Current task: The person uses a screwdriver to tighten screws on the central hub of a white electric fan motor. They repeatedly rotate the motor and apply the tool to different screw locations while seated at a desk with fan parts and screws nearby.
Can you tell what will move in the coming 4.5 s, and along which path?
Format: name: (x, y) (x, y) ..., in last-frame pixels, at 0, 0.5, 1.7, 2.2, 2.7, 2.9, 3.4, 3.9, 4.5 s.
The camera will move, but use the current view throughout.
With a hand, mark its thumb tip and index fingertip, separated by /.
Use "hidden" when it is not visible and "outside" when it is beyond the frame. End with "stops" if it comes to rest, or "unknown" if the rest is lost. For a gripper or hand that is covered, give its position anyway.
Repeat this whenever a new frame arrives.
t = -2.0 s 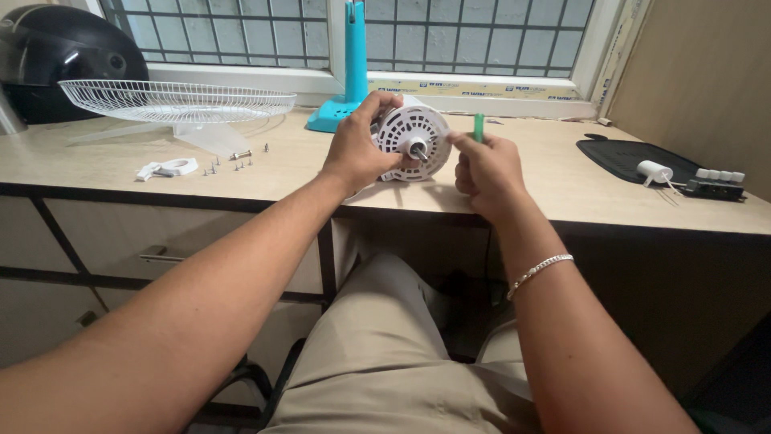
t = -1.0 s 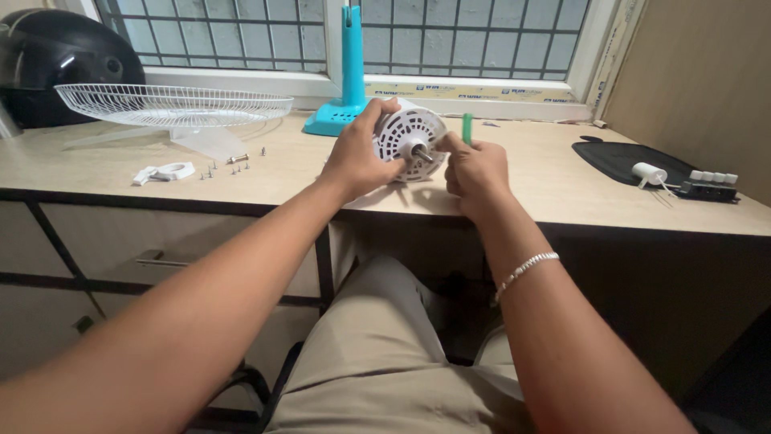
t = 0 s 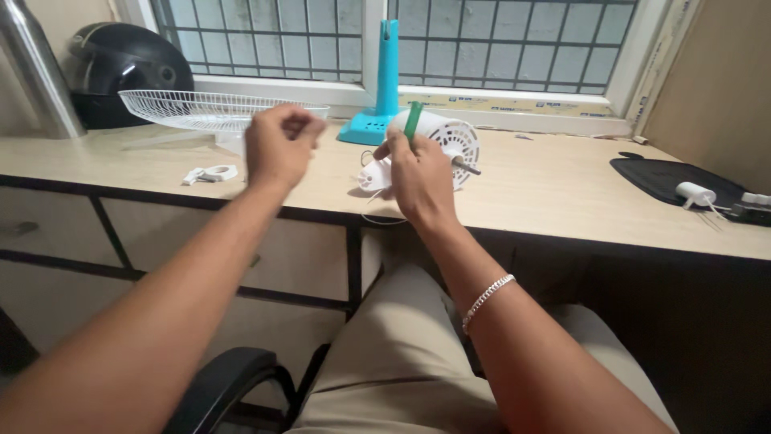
white fan motor: (438, 151) (438, 151) (438, 151) (437, 156) (460, 156) (460, 156) (457, 157) (454, 156) (450, 152)
green-handled screwdriver: (411, 127) (346, 163) (369, 149) (498, 125) (536, 162) (529, 163) (537, 162) (504, 167) (503, 172)
left hand: (322, 124)/(318, 125) (238, 145)/(232, 140) (303, 150)/(300, 149) (425, 126)/(411, 132) (463, 196)/(445, 165) (450, 190)/(432, 154) (435, 187)/(422, 143) (438, 189)/(397, 130) (417, 169)/(395, 129)
right hand: (392, 127)/(378, 154) (322, 162)/(326, 164) (344, 145)/(339, 150) (466, 114)/(455, 123) (517, 145)/(512, 163) (515, 145)/(509, 165) (526, 142)/(511, 163) (468, 161)/(473, 170) (473, 169)/(486, 162)

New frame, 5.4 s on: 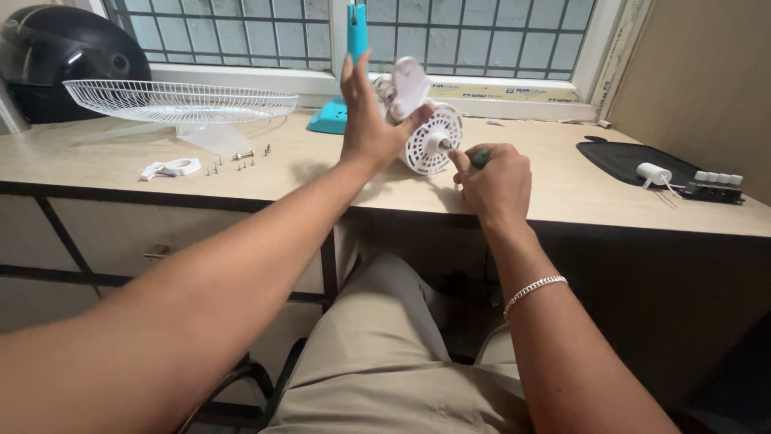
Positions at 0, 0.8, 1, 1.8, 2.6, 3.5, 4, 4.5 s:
white fan motor: (425, 130) (417, 134) (410, 135) (427, 137) (425, 136) (415, 139) stops
green-handled screwdriver: (478, 159) (474, 156) (471, 160) (481, 157) (503, 147) (467, 140) stops
left hand: (429, 104)/(372, 54) (406, 150)/(385, 81) (403, 137)/(398, 55) (433, 140)/(402, 101) (421, 160)/(395, 98) (414, 161)/(394, 103) stops
right hand: (450, 152)/(459, 158) (442, 148)/(447, 170) (436, 151)/(440, 179) (448, 145)/(450, 177) (512, 138)/(498, 137) (450, 125)/(451, 129) (455, 125)/(456, 130) (457, 129)/(460, 131)

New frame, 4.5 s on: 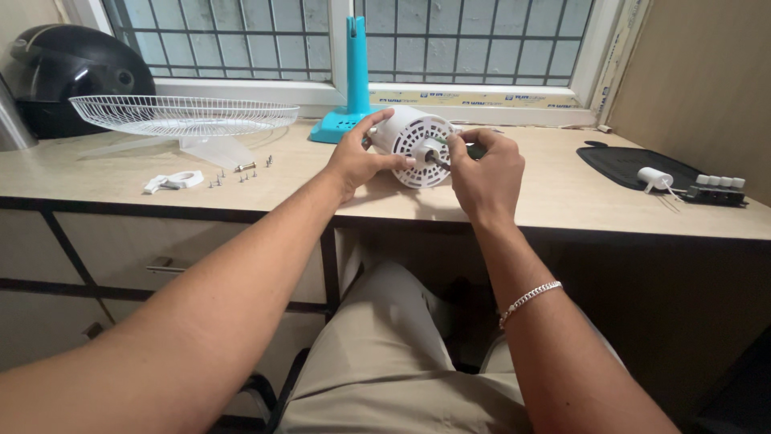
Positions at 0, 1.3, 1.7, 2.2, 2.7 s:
green-handled screwdriver: (467, 147) (453, 148) (447, 147) (452, 146) (456, 150)
left hand: (410, 167)/(394, 113) (417, 145)/(389, 113) (415, 147)/(381, 121) (421, 147)/(378, 115) (423, 149)/(379, 114)
right hand: (453, 137)/(457, 139) (440, 139)/(448, 141) (445, 150)/(444, 143) (448, 153)/(447, 140) (444, 140)/(453, 144)

